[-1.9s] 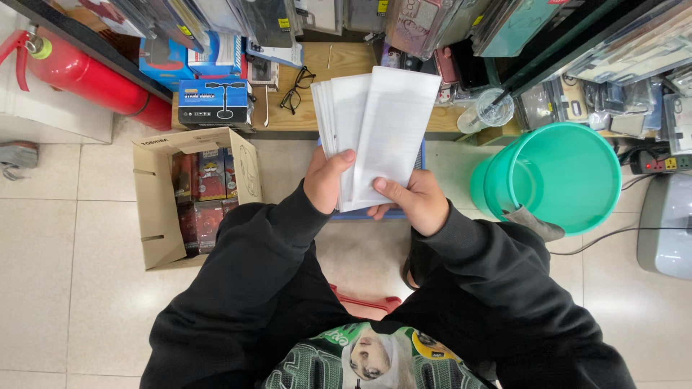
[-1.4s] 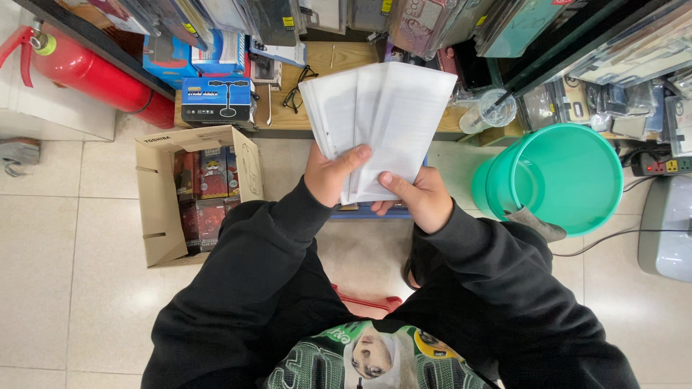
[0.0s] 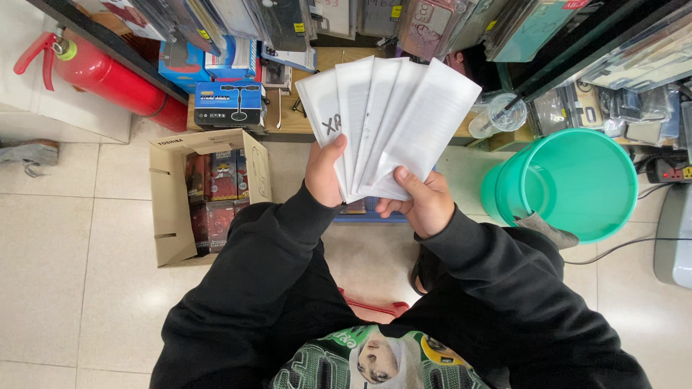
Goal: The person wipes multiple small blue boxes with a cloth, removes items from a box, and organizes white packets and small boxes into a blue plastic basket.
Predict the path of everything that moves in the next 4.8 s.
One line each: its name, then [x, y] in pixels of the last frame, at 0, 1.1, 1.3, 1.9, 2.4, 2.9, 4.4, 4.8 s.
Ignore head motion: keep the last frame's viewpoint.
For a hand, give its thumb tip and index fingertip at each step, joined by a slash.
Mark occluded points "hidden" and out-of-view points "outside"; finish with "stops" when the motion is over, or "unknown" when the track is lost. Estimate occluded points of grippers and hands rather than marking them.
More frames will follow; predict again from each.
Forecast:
stack of white packets: [384, 130] [386, 113] [391, 108] [374, 126] [377, 134] [352, 127] [397, 183] [389, 180]
left hand: [349, 135]/[359, 109] [335, 130]/[339, 111] [345, 122]/[343, 103] [364, 132]/[352, 102] [401, 164]/[371, 111] [394, 134]/[338, 112] [383, 173]/[376, 146] [380, 172]/[371, 148]
right hand: [399, 169]/[388, 182] [413, 155]/[401, 166] [419, 151]/[406, 162] [397, 162]/[407, 143] [384, 168]/[395, 179] [370, 164]/[378, 153] [400, 187]/[402, 189] [387, 187]/[391, 189]

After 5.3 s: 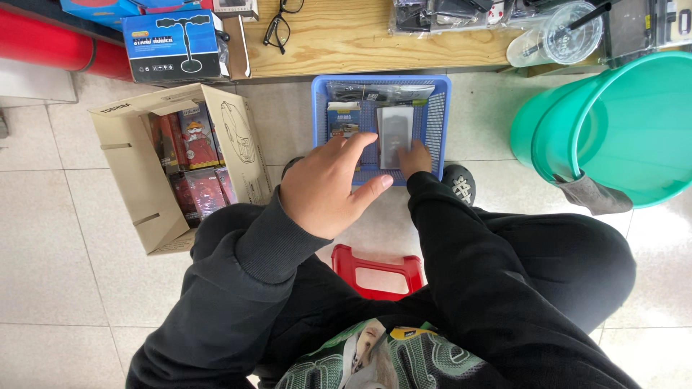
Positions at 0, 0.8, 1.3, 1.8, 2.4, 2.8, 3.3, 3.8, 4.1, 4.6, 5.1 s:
white translucent sleeve: hidden hidden hidden hidden [390, 128] [395, 127] [396, 129] [372, 60] [353, 186] [398, 225] [407, 236]
left hand: [383, 176]/[369, 138] [360, 177]/[345, 141] [360, 181]/[349, 150] [384, 282]/[390, 213] [384, 218]/[383, 179] [384, 210]/[387, 170] [382, 212]/[381, 176] [319, 133]/[271, 85] [350, 171]/[344, 177] [378, 252]/[455, 220] [367, 272]/[440, 284]
right hand: [400, 146]/[412, 143] [394, 149]/[416, 143] [402, 149]/[410, 144] [384, 160]/[396, 132] [378, 143]/[402, 123] [396, 138]/[412, 127] [407, 146]/[409, 145] [404, 67]/[408, 59] [384, 236]/[379, 181] [384, 261]/[390, 268] [396, 270]/[388, 256]

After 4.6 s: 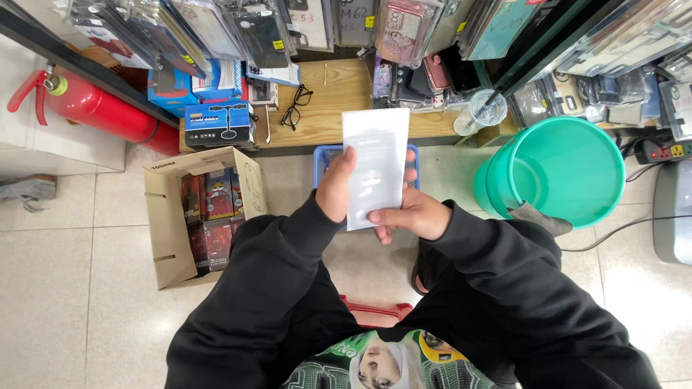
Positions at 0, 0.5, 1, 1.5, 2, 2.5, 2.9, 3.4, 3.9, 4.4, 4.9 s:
white translucent sleeve: [375, 168] [380, 170] [403, 223] [411, 225] [404, 226] [359, 219] [360, 146] [339, 134] [335, 130] [362, 155] [337, 138]
tempered glass screen protector with cartoon print: hidden [378, 116] [412, 166] [423, 162] [444, 159] [389, 215] [368, 202] [350, 190] [346, 185] [373, 212] [352, 192]
left hand: [359, 144]/[404, 146] [355, 160]/[400, 187] [404, 218]/[426, 220] [404, 240]/[431, 237] [389, 214]/[445, 233] [360, 187]/[413, 202] [338, 178]/[385, 180] [313, 163]/[368, 158] [309, 157]/[368, 155] [352, 187]/[395, 195] [317, 167]/[365, 160]
right hand: [370, 218]/[376, 225] [378, 214]/[373, 209] [442, 177]/[390, 143] [466, 148]/[411, 127] [504, 106]/[457, 100] [416, 163]/[382, 158] [396, 197]/[389, 136] [357, 247]/[336, 203] [356, 255]/[330, 221] [402, 197]/[383, 146] [358, 259]/[329, 223]

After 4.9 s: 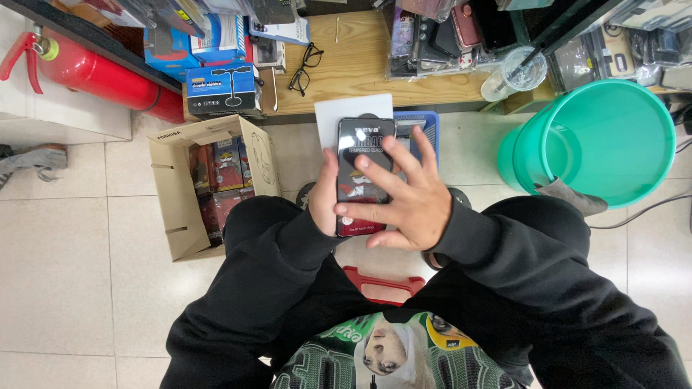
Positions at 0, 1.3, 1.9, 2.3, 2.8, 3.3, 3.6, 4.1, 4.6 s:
white translucent sleeve: [348, 112] [357, 115] [295, 93] [275, 98] [291, 96] [290, 93] [293, 99] [336, 140] [375, 157]
tempered glass screen protector with cartoon print: [364, 175] [373, 179] [322, 145] [311, 137] [327, 147] [318, 148] [334, 149] [367, 163] [394, 179]
left hand: [325, 146]/[379, 137] [340, 151]/[400, 159] [285, 126]/[348, 120] [269, 120]/[322, 105] [285, 129]/[348, 124] [274, 128]/[336, 118] [299, 134]/[355, 126] [367, 172]/[370, 123] [404, 221]/[400, 151]
right hand: [370, 251]/[338, 211] [417, 185]/[404, 116] [386, 230]/[359, 171] [382, 249]/[351, 197] [385, 250]/[354, 204] [392, 246]/[362, 195] [384, 259]/[351, 214] [397, 239]/[363, 193] [423, 206]/[391, 160]

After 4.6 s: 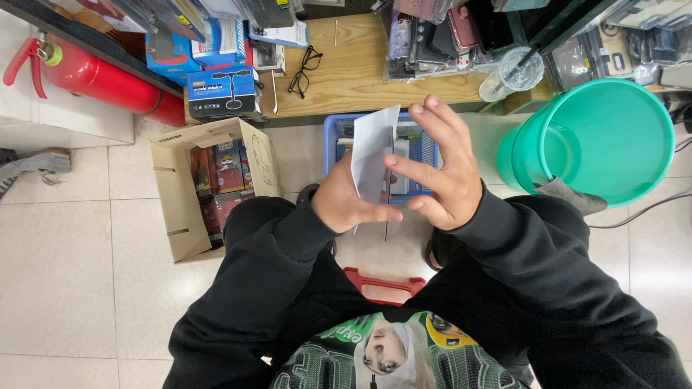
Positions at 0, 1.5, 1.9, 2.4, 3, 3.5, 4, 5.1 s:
white translucent sleeve: [371, 157] [371, 154] [365, 146] [369, 161] [374, 151] [382, 154] [383, 181] [380, 186]
tempered glass screen protector with cartoon print: [389, 178] [441, 158] [438, 155] [442, 152] [472, 109] [431, 128] [396, 143] hidden
left hand: [400, 219]/[396, 150] [358, 146]/[357, 168] [359, 149]/[353, 162] [366, 151]/[357, 164] [363, 153]/[362, 158] [374, 158]/[378, 160] [381, 158]/[375, 162] [379, 158]/[373, 159]
right hand: [417, 204]/[386, 159] [484, 133]/[435, 92] [481, 125]/[428, 90] [491, 110]/[432, 85] [543, 79]/[519, 47] [471, 111]/[486, 81] [395, 161]/[401, 123] [390, 163]/[389, 144]

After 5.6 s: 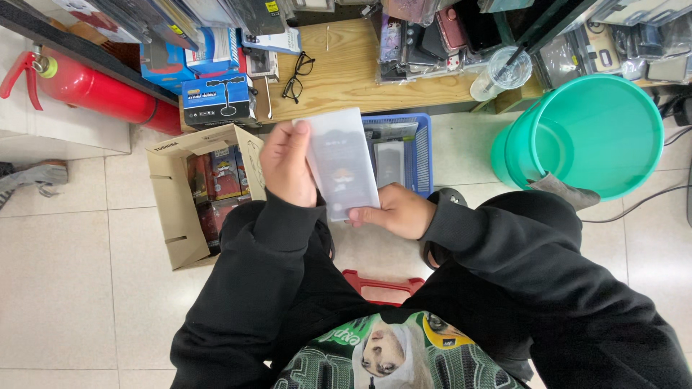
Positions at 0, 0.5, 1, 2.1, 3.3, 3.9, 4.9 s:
white translucent sleeve: [342, 164] [358, 177] [372, 213] [341, 198] [355, 158] [344, 159] [344, 159]
left hand: [301, 123]/[305, 134] [346, 146]/[352, 158] [384, 174]/[375, 181] [348, 150]/[348, 149] [278, 129]/[281, 126] [247, 142]/[254, 138] [278, 135]/[282, 136]
right hand: [349, 212]/[352, 222] [348, 209]/[350, 212] [388, 164]/[405, 194] [374, 166]/[382, 182] [368, 183]/[380, 182] [372, 180]/[377, 171] [408, 183]/[408, 183]

